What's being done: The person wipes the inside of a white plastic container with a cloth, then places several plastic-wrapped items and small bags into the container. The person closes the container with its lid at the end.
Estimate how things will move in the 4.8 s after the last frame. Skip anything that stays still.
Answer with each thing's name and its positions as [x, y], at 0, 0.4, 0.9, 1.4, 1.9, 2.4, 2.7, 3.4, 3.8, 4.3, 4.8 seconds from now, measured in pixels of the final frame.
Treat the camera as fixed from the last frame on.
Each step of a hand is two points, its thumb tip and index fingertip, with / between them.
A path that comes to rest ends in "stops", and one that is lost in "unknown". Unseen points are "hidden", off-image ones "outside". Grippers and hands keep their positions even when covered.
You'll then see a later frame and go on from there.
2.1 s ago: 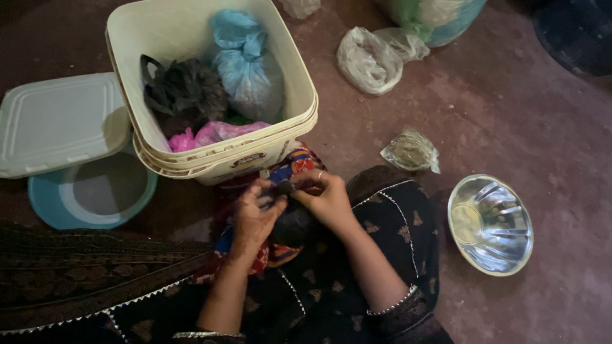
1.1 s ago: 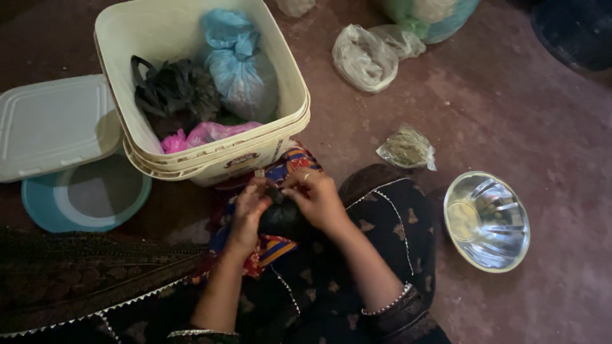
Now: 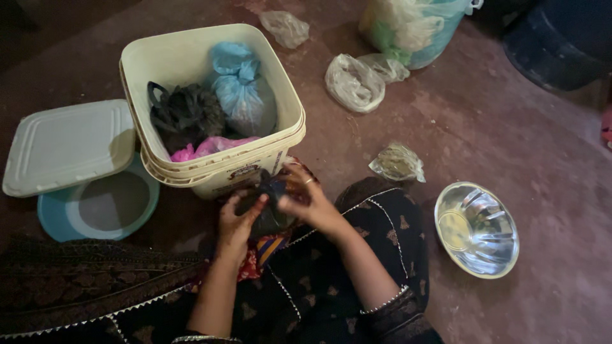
white square plastic container: [212, 107] [212, 107] [210, 102] [206, 118] [216, 126] [214, 126] [210, 120] [204, 98] stops
small black plastic-wrapped bundle: [269, 204] [269, 215] [347, 162] [322, 113] [265, 144] [267, 148] [253, 141] [252, 119] stops
clear bag with beige contents: [398, 163] [398, 163] [398, 163] [398, 163] [398, 163] [398, 163] [398, 163] [398, 163] [398, 163] [393, 160] [358, 115]
left hand: [262, 200]/[257, 190] [284, 215]/[258, 193] [232, 163]/[198, 146] [251, 202]/[236, 185] [251, 218]/[242, 201] [244, 221]/[237, 202] [236, 206]/[222, 196] [226, 162]/[203, 155] [218, 162]/[198, 144] stops
right hand: [279, 206]/[285, 170] [269, 247]/[266, 195] [355, 158]/[351, 153] [314, 138]/[344, 89] [269, 163]/[263, 122] [280, 157]/[272, 140] [263, 148]/[255, 117] [248, 138]/[244, 113] [375, 130]/[413, 115] [350, 165]/[364, 161] [342, 126]/[343, 115]

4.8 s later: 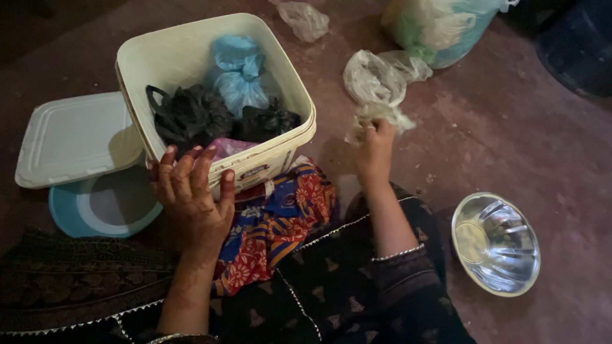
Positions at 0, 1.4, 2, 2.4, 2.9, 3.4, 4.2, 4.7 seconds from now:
white square plastic container: [217, 99] [228, 109] stops
clear bag with beige contents: [380, 120] [209, 95] [198, 89] [207, 91] [208, 91] [198, 100] stops
left hand: [231, 170]/[212, 151] [212, 124]/[179, 107] [175, 93]/[154, 63] [207, 102]/[196, 78] [216, 90]/[196, 54] [224, 94]/[195, 57] [133, 178]/[129, 146] [122, 158]/[120, 135]
right hand: [362, 131]/[363, 119] [326, 168]/[351, 163] [321, 159]/[338, 136] [318, 159]/[332, 137] [318, 161]/[329, 138] [316, 163]/[333, 137] [284, 186]/[295, 158] [288, 186]/[292, 158]

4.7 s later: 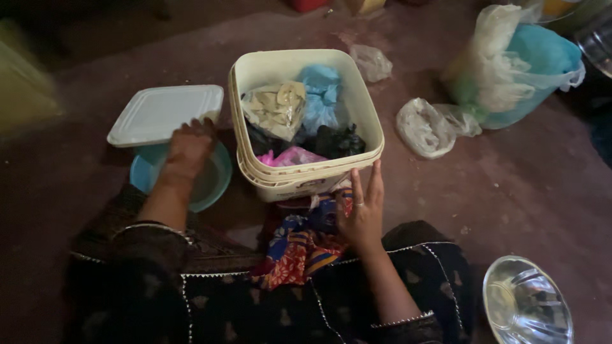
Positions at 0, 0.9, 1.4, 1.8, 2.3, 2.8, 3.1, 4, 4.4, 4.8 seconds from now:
white square lid: [166, 115] [102, 45] [246, 98] [291, 114] [302, 138] [305, 139] [306, 140] [315, 102] [313, 103] [309, 101]
left hand: [200, 141]/[204, 122] [68, 133]/[73, 120] [168, 105]/[175, 101] [221, 119]/[229, 112] [220, 99]/[230, 103] [217, 96]/[228, 108] [224, 100]/[218, 99] [258, 141]/[252, 108] [266, 165]/[249, 116] [269, 162]/[250, 118]
right hand: [340, 194]/[355, 169] [345, 197]/[357, 166] [346, 196]/[358, 166] [344, 195]/[360, 166] [348, 192]/[380, 173] [362, 200]/[392, 187] [361, 194]/[385, 178] [365, 160]/[383, 134] [375, 154]/[381, 138] [372, 155]/[377, 140]

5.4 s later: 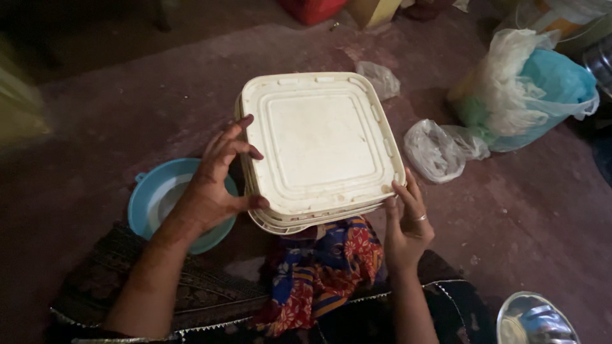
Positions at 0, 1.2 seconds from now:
white square plastic container: [320, 160] [337, 159]
left hand: [271, 203]/[256, 156] [264, 181]/[238, 150]
right hand: [390, 199]/[395, 184] [372, 110]/[378, 135]

